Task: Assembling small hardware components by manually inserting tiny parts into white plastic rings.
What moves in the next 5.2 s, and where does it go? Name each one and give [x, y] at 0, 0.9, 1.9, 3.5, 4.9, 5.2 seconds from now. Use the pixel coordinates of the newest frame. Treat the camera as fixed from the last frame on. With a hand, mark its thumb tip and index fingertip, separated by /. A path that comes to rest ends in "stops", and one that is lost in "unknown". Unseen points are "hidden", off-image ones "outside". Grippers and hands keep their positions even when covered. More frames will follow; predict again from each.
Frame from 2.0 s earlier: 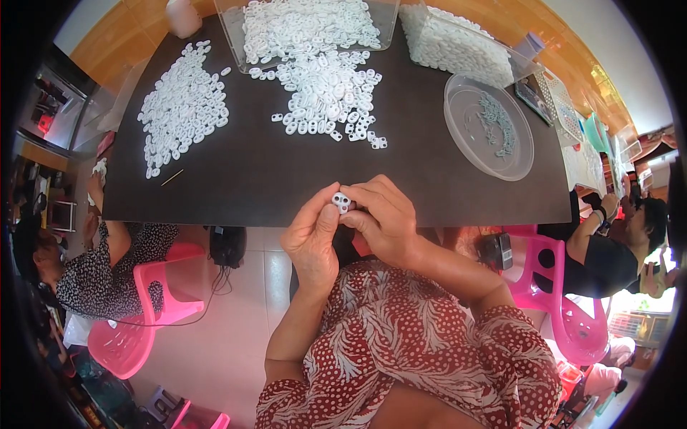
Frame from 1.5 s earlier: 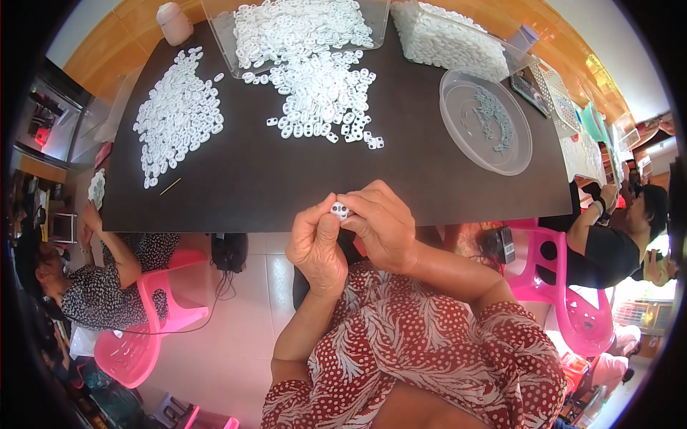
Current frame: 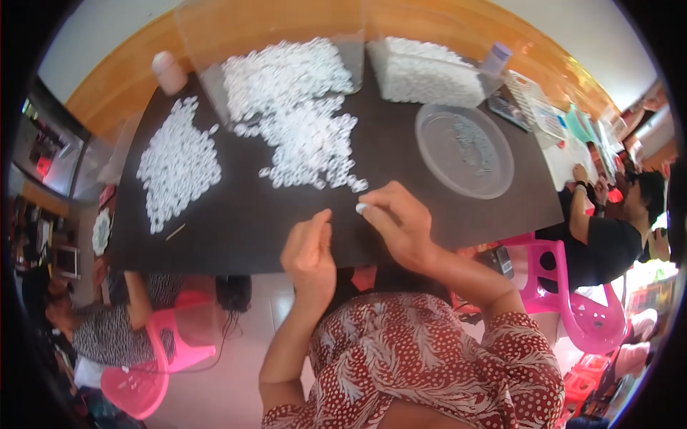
small white plastic insert: hidden hidden [330, 225] [333, 239] [332, 247] [332, 251]
left hand: [323, 226]/[325, 213] [314, 204]/[317, 201] [326, 223]/[326, 218] [329, 239]/[333, 237] [330, 248]/[334, 247] [332, 252]/[335, 249]
right hand: [367, 209]/[367, 200] [451, 91]/[450, 87] [442, 161]/[440, 157] [346, 241]/[346, 235] [344, 247]/[344, 238] [343, 249]/[342, 243]

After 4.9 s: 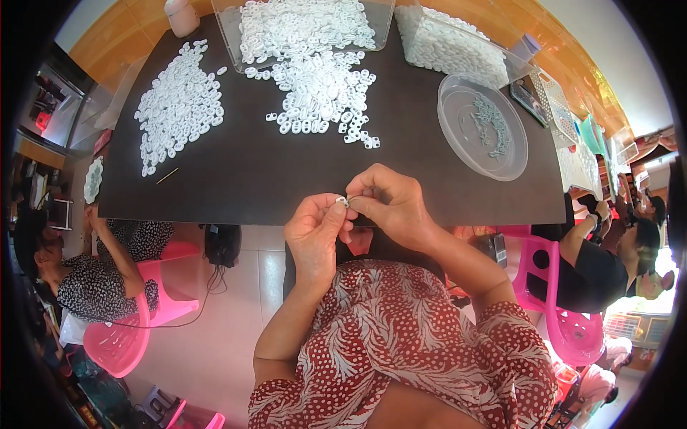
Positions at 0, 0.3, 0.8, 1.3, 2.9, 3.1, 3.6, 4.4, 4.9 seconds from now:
small white plastic insert: [341, 201] [340, 205] [339, 202] [335, 198] [328, 194] [327, 197] [325, 198] [327, 202] [330, 202]
tiny metal spring: [348, 203] [345, 206] [344, 204] [342, 195] [333, 187] [333, 191] hidden hidden hidden
white oval two-hole plastic shell: hidden hidden hidden hidden [336, 176] [332, 181] [329, 188] stops
left hand: [338, 201]/[343, 201] [340, 206]/[343, 203] [338, 204]/[341, 203] [333, 200]/[335, 191] [330, 194]/[327, 179] [330, 196]/[325, 180] [329, 200]/[323, 183] [322, 199]/[321, 184] [320, 201]/[321, 185]
right hand: [353, 203]/[354, 193] [352, 205]/[352, 198] [352, 202]/[355, 201] [353, 182]/[354, 178] [345, 174]/[341, 170] [342, 178]/[338, 175] [338, 186]/[333, 182] [335, 205]/[328, 190] [336, 204]/[332, 186]

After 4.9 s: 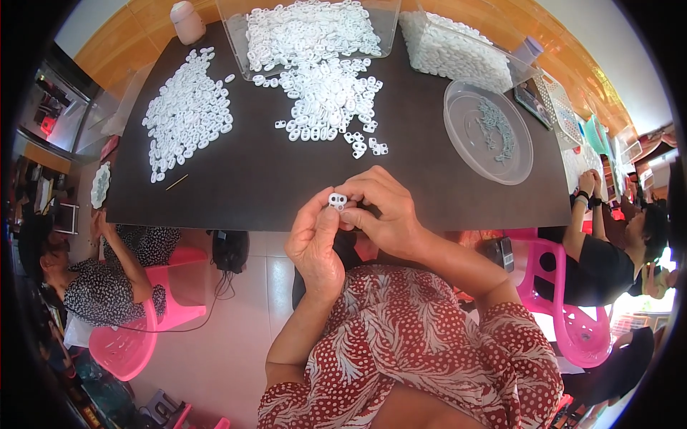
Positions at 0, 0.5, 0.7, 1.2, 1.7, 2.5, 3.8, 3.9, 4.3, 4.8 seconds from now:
small white plastic insert: [340, 208] [338, 210] [340, 210] [341, 213] [340, 220] [338, 225] [329, 219] [330, 219] [332, 222] [334, 223]
white oval two-hole plastic shell: [338, 199] [335, 201] [335, 201] [337, 206] [337, 213] [334, 216] [327, 210] [327, 210] [329, 214] [332, 215]
left hand: [331, 207]/[332, 191] [324, 208]/[327, 191] [323, 208]/[326, 190] [329, 213]/[328, 192] [328, 220]/[329, 205] [320, 225]/[322, 207] [317, 218]/[314, 201] [317, 218]/[314, 200] [316, 221]/[315, 203] [324, 225]/[320, 205]
right hand: [346, 210]/[342, 193] [346, 211]/[343, 191] [343, 212]/[344, 190] [342, 218]/[347, 197] [340, 224]/[344, 203] [336, 233]/[339, 202] [335, 224]/[335, 205] stops

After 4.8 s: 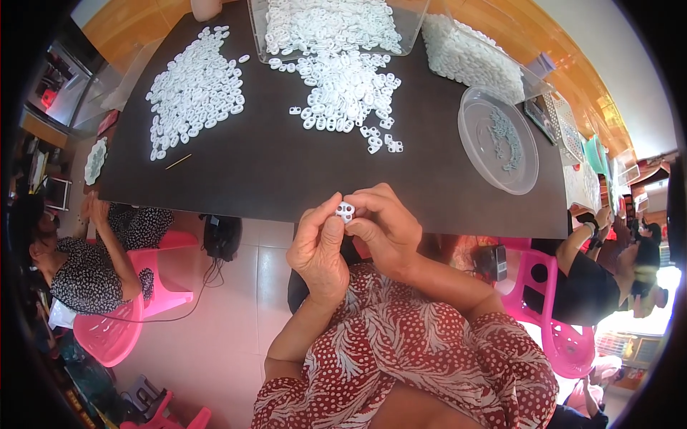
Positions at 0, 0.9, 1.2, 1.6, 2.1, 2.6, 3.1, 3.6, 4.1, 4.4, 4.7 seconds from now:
white oval two-hole plastic shell: [346, 209] [343, 216] [343, 218] [343, 220] [350, 216] [470, 98] hidden hidden hidden hidden hidden
white oval two-hole plastic shell: hidden hidden hidden hidden hidden hidden [375, 149] [362, 144] stops
left hand: [337, 219]/[334, 198] [333, 223]/[332, 205] [335, 224]/[334, 206] [335, 228]/[335, 212] [340, 223]/[341, 209] [364, 158]/[377, 143] [360, 152]/[368, 143] [350, 151]/[359, 142] [331, 158]/[332, 154] [338, 172]/[338, 167] [332, 184]/[329, 175]
right hand: [350, 220]/[353, 200] [345, 226]/[350, 204] [342, 228]/[350, 207] [342, 229]/[348, 207] [350, 220]/[356, 204] [474, 105]/[476, 93] [502, 43]/[501, 38] [498, 68]/[500, 59] [480, 133]/[483, 132] stops

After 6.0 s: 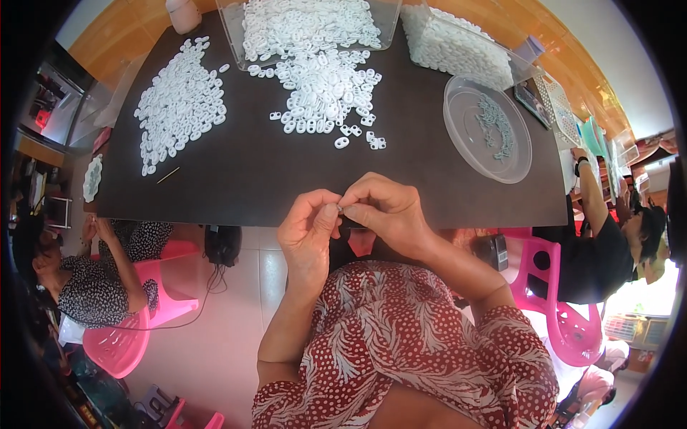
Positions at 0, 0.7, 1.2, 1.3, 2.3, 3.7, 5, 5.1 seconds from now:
small white plastic insert: [338, 208] [336, 210] [334, 211] [331, 212] [329, 210] [324, 208] [327, 198] [327, 199]
tiny metal spring: [342, 210] [344, 210] [342, 212] [341, 212] [337, 210] [328, 206] hidden hidden
white oval two-hole plastic shell: [341, 143] [341, 143] [341, 143] [341, 143] [341, 143] [341, 143] [333, 189] [333, 190]
left hand: [335, 206]/[335, 195] [335, 212]/[328, 194] [334, 213]/[329, 196] [332, 213]/[325, 196] [328, 211]/[322, 195] [318, 208]/[318, 196] [322, 199]/[325, 190] [323, 200]/[326, 190]
right hand: [349, 209]/[346, 205] [348, 213]/[348, 202] [348, 212]/[346, 201] [348, 210]/[346, 201] [345, 210]/[343, 202] [367, 147]/[362, 140] [336, 189]/[335, 188] [337, 190]/[335, 187]

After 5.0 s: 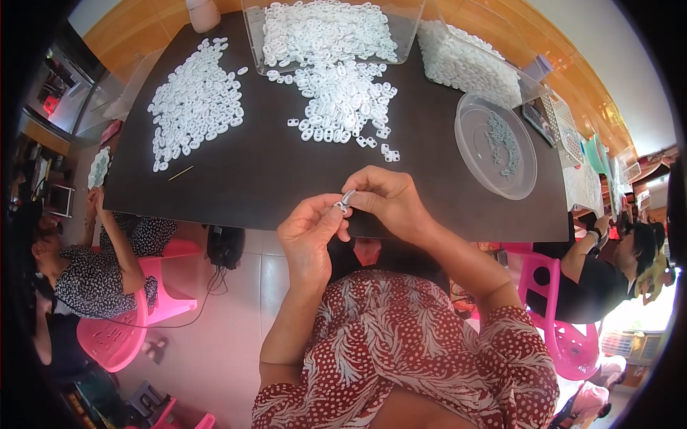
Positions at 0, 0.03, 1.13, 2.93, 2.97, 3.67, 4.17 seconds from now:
right hand: [350, 198]/[349, 196] [351, 198]/[349, 196] [365, 197]/[357, 190] [357, 198]/[349, 192] [356, 199]/[349, 192] [354, 208]/[349, 199] [349, 222]/[348, 198]

